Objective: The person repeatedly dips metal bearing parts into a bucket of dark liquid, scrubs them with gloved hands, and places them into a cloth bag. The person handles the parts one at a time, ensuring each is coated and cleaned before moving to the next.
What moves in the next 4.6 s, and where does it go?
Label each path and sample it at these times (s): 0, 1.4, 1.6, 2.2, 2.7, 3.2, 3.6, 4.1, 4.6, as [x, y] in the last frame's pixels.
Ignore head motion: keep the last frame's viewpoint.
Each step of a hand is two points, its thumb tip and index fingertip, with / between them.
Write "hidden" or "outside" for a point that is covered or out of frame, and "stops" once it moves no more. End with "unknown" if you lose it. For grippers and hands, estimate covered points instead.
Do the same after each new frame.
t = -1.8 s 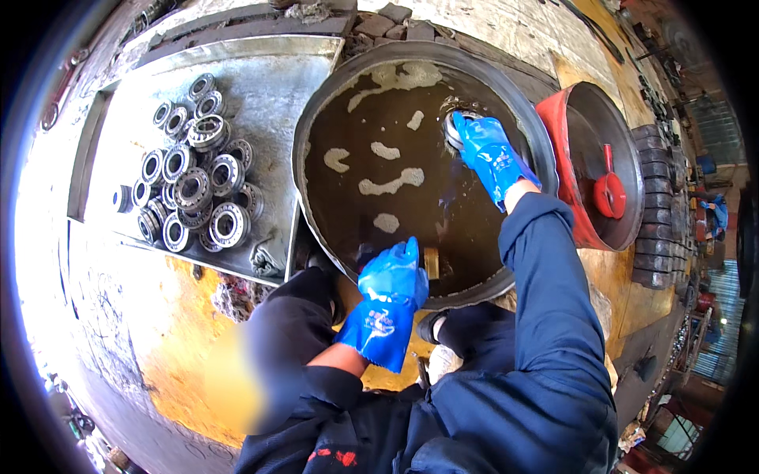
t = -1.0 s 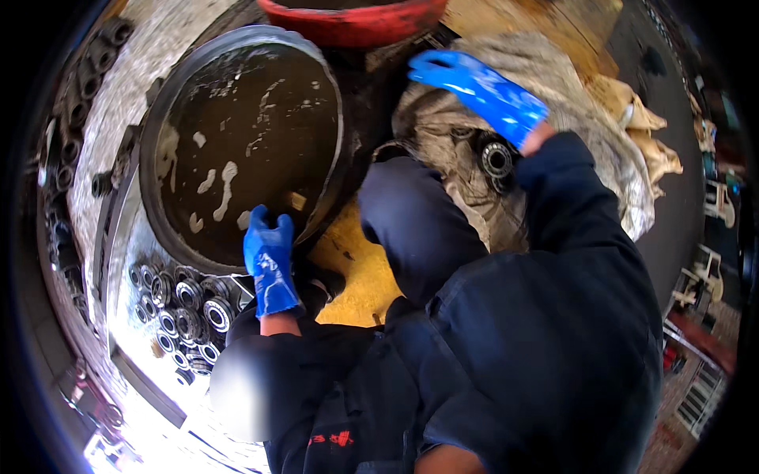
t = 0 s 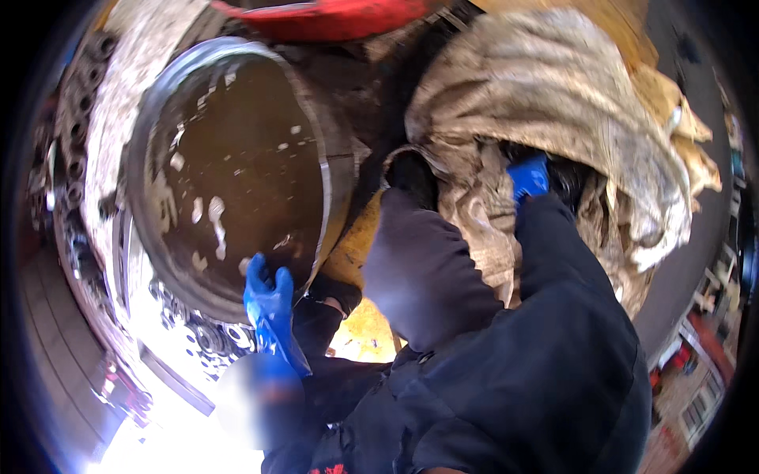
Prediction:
steel roller bearing: hidden hidden [533, 187] [530, 180] [511, 201] [215, 166] [181, 177] hidden hidden
left hand: [279, 272]/[260, 257] [284, 258]/[265, 246] [281, 257]/[262, 245] [271, 284]/[251, 268] [282, 271]/[261, 257] [292, 252]/[269, 240] [303, 257]/[285, 242] [310, 243]/[285, 229] [293, 254]/[277, 246]
right hand: [507, 167]/[513, 167] [424, 52]/[424, 40] [532, 153]/[532, 150] [506, 186]/[519, 182] [518, 182]/[508, 186] [262, 148]/[280, 133] [204, 176]/[199, 164] [200, 119]/[201, 118] [440, 69]/[438, 70]

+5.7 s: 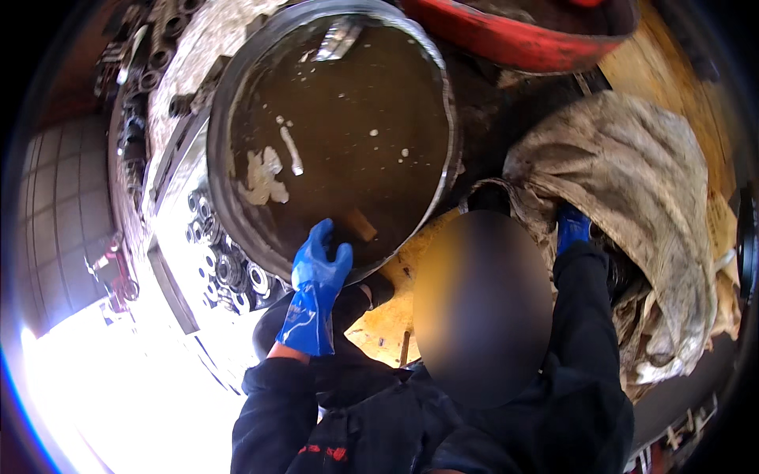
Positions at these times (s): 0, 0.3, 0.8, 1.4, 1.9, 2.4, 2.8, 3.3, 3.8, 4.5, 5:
steel roller bearing: hidden hidden [409, 83] [299, 96] hidden hidden hidden hidden hidden hidden hidden
steel roller bearing: hidden hidden hidden hidden hidden hidden hidden [565, 253] [434, 153] [241, 102] [240, 97]
left hand: [344, 245]/[326, 221] [352, 243]/[332, 221] [364, 229]/[346, 206] [368, 239]/[350, 214] [349, 230]/[333, 211] [336, 243]/[321, 219] [328, 248]/[314, 222] [340, 241]/[325, 218] [356, 233]/[337, 210] [368, 239]/[350, 214] [346, 232]/[331, 214]
right hand: [560, 199]/[569, 195] [574, 216]/[572, 215] [405, 126]/[430, 100] [310, 81]/[307, 81] [532, 112]/[524, 99] [564, 213]/[572, 201] [563, 197]/[571, 191] [565, 241]/[568, 235] [477, 145]/[477, 129] [280, 77]/[286, 75] [570, 142]/[568, 130]

